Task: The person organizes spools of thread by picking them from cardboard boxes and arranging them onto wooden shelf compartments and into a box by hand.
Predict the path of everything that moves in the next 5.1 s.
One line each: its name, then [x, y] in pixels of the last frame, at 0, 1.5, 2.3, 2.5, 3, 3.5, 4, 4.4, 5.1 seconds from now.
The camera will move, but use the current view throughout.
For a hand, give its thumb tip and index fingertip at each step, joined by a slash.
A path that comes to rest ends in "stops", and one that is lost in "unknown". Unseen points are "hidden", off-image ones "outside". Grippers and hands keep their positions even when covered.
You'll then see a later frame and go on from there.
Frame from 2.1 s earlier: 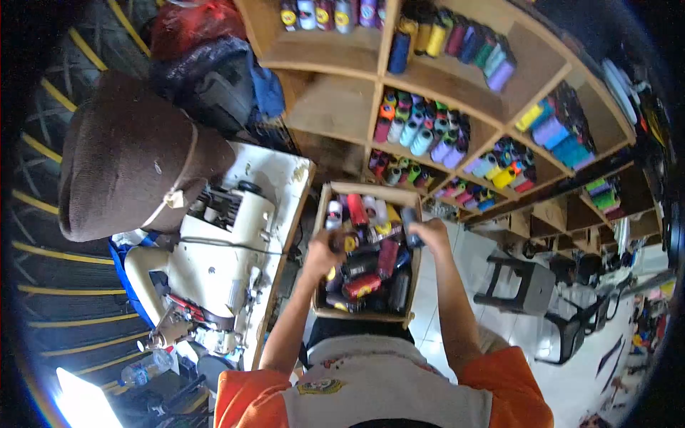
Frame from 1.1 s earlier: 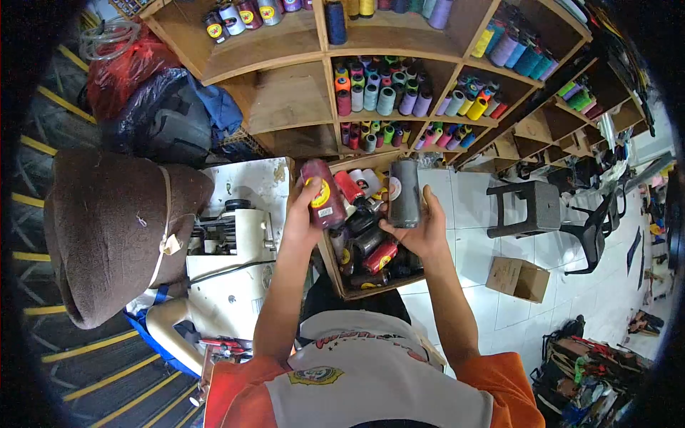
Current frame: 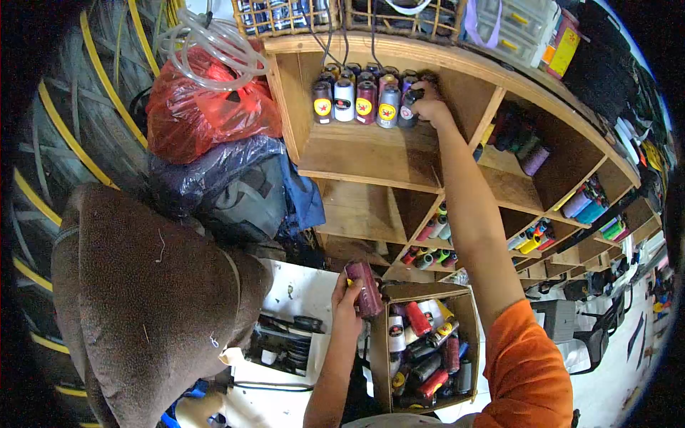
maroon thread spool with yellow label: [364, 289] [436, 114] [430, 114] stops
white thread spool with black label: [396, 333] [396, 333] [396, 333] [396, 333] [399, 327] [409, 343] [399, 366] [381, 339] [320, 302]
dark gray thread spool with white label: hidden hidden hidden hidden [448, 366] [464, 364] [430, 361] [417, 332] [336, 283]
red thread spool: [417, 318] [417, 318] [417, 318] [417, 318] [417, 318] [417, 318] [417, 318] [410, 314] [354, 143]
left hand: [359, 281]/[358, 269] [440, 120]/[428, 102] [428, 153]/[427, 146] [423, 273]/[418, 265] [405, 341]/[397, 321] [412, 344]/[398, 328] [393, 352]/[402, 348] [365, 320]/[391, 316] [287, 290]/[319, 281]
right hand: [411, 108]/[412, 85] [427, 359]/[433, 349] [418, 385]/[416, 367] [422, 384]/[417, 366] [449, 364]/[456, 350] [469, 368]/[456, 361] [415, 369]/[422, 350] [411, 329]/[420, 318] [358, 148]/[355, 141]

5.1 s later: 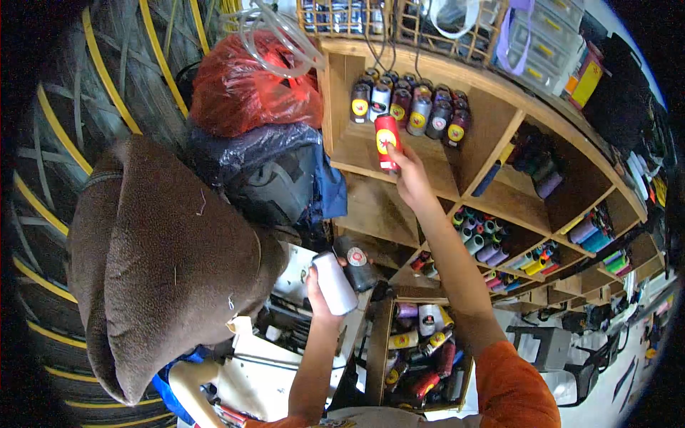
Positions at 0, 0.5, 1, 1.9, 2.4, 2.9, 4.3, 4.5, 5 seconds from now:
white thread spool with black label: [335, 282] [325, 295] [324, 293] [323, 274] [312, 281] [350, 233] hidden [396, 121] [396, 121]
dark gray thread spool with white label: [356, 263] [345, 276] [342, 274] [394, 126] [375, 113] stops
red thread spool: [387, 142] [354, 112] stops
cream thread spool with yellow label: [402, 340] [402, 340] [402, 340] [402, 340] [402, 340] [402, 340] [402, 340] [415, 338] [424, 326]
left hand: [306, 268]/[337, 264] [300, 282]/[326, 276] [301, 279]/[325, 271] [303, 262]/[328, 247] [296, 268]/[316, 253] [354, 235]/[337, 209] [407, 331]/[404, 321] [408, 345]/[413, 332] [433, 329]/[429, 322]
right hand: [391, 147]/[388, 142] [350, 119]/[361, 110] [353, 123]/[364, 114] [381, 143]/[395, 141] [366, 126]/[390, 118] [352, 259]/[364, 226] [428, 313]/[432, 304] [429, 341]/[449, 327] [445, 331]/[454, 322]

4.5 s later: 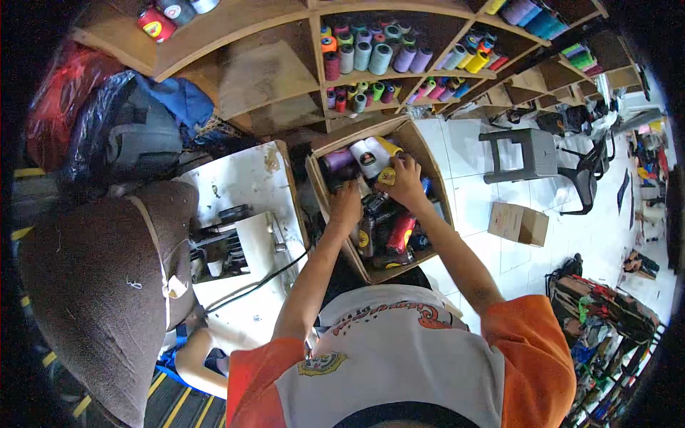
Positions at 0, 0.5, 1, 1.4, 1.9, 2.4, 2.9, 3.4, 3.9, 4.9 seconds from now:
cream thread spool with yellow label: [362, 187] [361, 170] [383, 159] [259, 144] [243, 167] [224, 129] outside outside stops
dark brown thread spool with yellow label: [390, 174] [388, 175] [421, 138] outside outside stops
white thread spool with black label: [366, 158] [366, 153] [329, 149] [291, 147] [234, 145] [248, 150] [264, 155] [255, 158] [240, 128] outside
left hand: [356, 200]/[354, 182] [371, 170]/[364, 163] [393, 152]/[386, 150] [244, 146]/[250, 127] [226, 173]/[232, 149] [203, 128]/[219, 119] [261, 158]/[234, 135] [254, 164]/[216, 149] [247, 139]/[204, 115] [345, 181]/[294, 147]
right hand: [378, 185]/[394, 158] [390, 165]/[399, 150] [433, 133]/[436, 113] outside outside [235, 151]/[232, 102] outside outside [223, 13]/outside outside

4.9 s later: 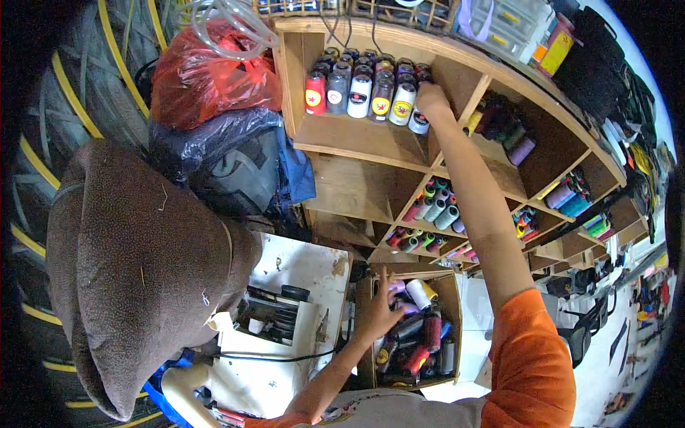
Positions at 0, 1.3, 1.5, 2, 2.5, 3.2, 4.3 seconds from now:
maroon thread spool with yellow label: [431, 332] [451, 307] [438, 272] [307, 114] [311, 112] stops
charcoal thread spool: hidden [399, 316] [386, 302] [339, 291] [334, 288] [329, 223] [334, 107]
left hand: [405, 307]/[381, 268] [410, 319]/[404, 300] [388, 294]/[381, 267] [329, 276]/[324, 258] [328, 276]/[319, 258] [308, 215]/[298, 196] [319, 232]/[309, 220]
right hand: [419, 91]/[420, 91] [479, 299]/[464, 309] [471, 264]/[459, 268] [299, 94]/[317, 84] [290, 91]/[314, 84] [335, 244]/[335, 218] [327, 114]/[349, 96]

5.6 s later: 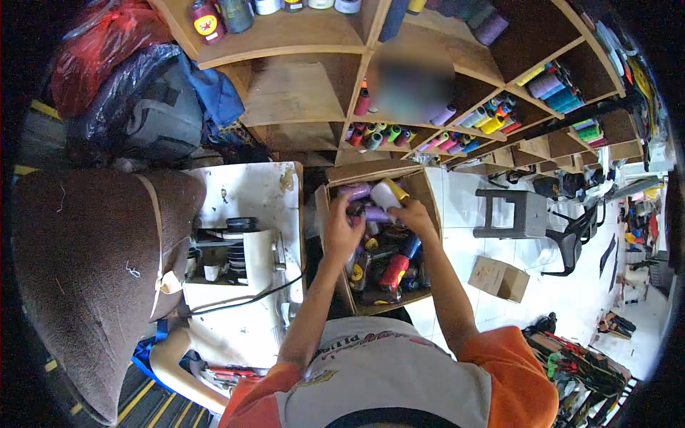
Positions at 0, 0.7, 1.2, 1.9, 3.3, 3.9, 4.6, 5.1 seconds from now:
white thread spool with black label: [385, 199] [306, 223] [332, 227] [312, 246] [312, 242] [313, 172] [317, 39] outside
purple thread spool: [354, 192] [354, 192] [354, 192] [351, 196] [264, 1] stops
purple thread spool: [376, 215] [371, 216] [336, 265] [299, 274] [299, 271] [297, 232] [294, 236] [290, 245]
left hand: [365, 214]/[352, 193] [304, 228]/[300, 206] [325, 257]/[320, 223] [286, 263]/[299, 249] [288, 262]/[312, 226] [292, 221]/[270, 164] [295, 222]/[269, 171] [289, 229]/[265, 185]
right hand: [390, 211]/[399, 205] [373, 223]/[374, 206] [328, 247]/[337, 233] [353, 177]/[349, 178] outside [309, 201]/[317, 156] [303, 50]/[320, 25] [279, 9]/outside

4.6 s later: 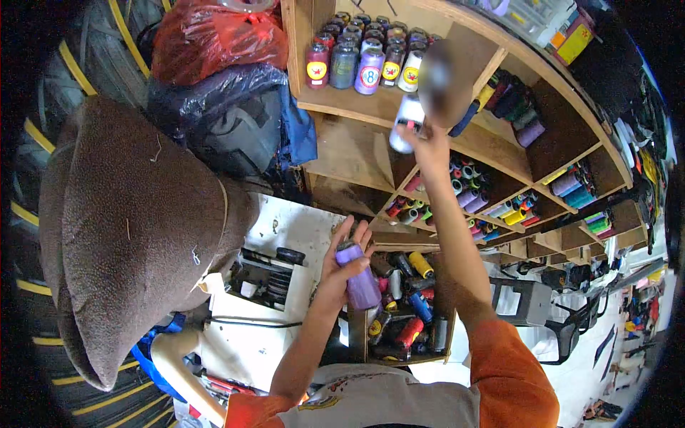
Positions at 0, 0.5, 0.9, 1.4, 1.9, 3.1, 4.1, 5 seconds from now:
white thread spool with black label: [408, 122] [392, 78] stops
purple thread spool: [358, 276] [348, 283] [349, 259] [398, 223] [419, 161] [414, 87] stops
yellow thread spool: [421, 264] [421, 264] [421, 264] [421, 264] [421, 264] [423, 262] [477, 225] [434, 103]
gray-brown thread spool: [382, 264] [382, 264] [382, 264] [382, 264] [382, 264] [382, 264] [403, 275] [357, 246]
left hand: [367, 263]/[350, 218] [357, 269]/[340, 229] [346, 232]/[337, 208] [387, 233]/[376, 201] [390, 240]/[363, 202] [388, 281]/[383, 256] [405, 271]/[396, 249] [357, 258]/[353, 228]
right hand: [400, 130]/[415, 112] [381, 83]/[405, 74] [384, 106]/[406, 97] [402, 237]/[399, 212] [410, 175]/[427, 160] [425, 268]/[431, 259] [487, 233]/[495, 210] [440, 81]/[439, 76]

